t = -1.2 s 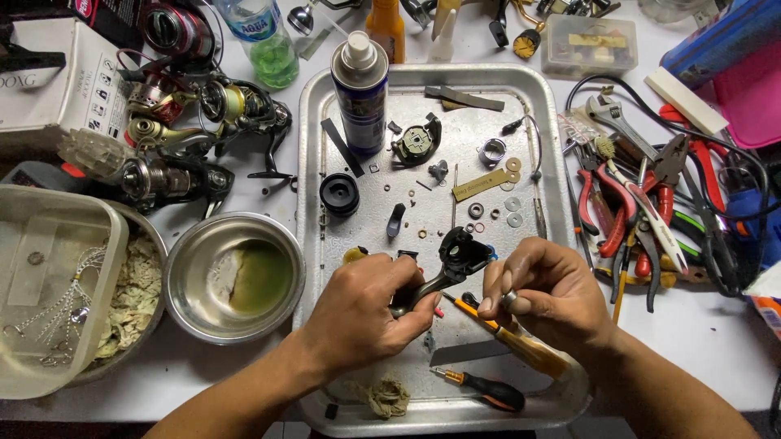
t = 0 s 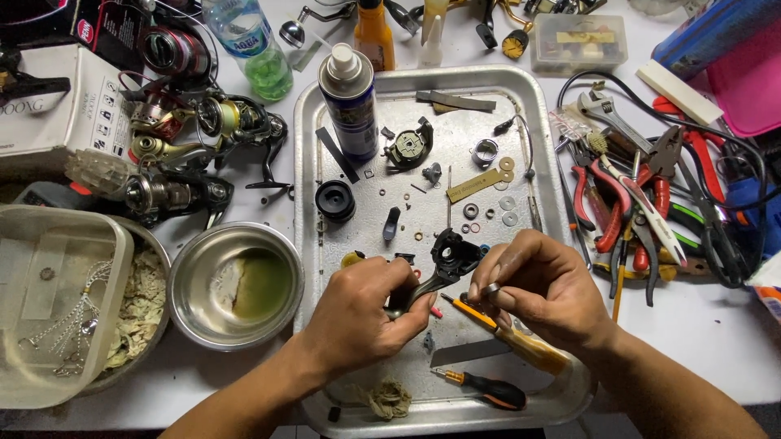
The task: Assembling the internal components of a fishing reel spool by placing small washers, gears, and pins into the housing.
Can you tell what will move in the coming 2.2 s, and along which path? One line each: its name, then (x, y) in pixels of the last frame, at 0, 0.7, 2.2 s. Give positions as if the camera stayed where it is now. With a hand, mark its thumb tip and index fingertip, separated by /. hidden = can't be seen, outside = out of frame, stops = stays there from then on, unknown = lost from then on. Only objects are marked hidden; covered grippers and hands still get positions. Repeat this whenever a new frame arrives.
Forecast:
black fishing reel housing: (448, 261) (447, 261) (458, 283)
small silver bearing: (492, 290) (478, 275) hidden
left hand: (430, 301)/(407, 296) (432, 302)/(405, 298) (439, 320)/(416, 317)
right hand: (500, 295)/(498, 282) (487, 288)/(487, 275) (469, 282)/(467, 249)

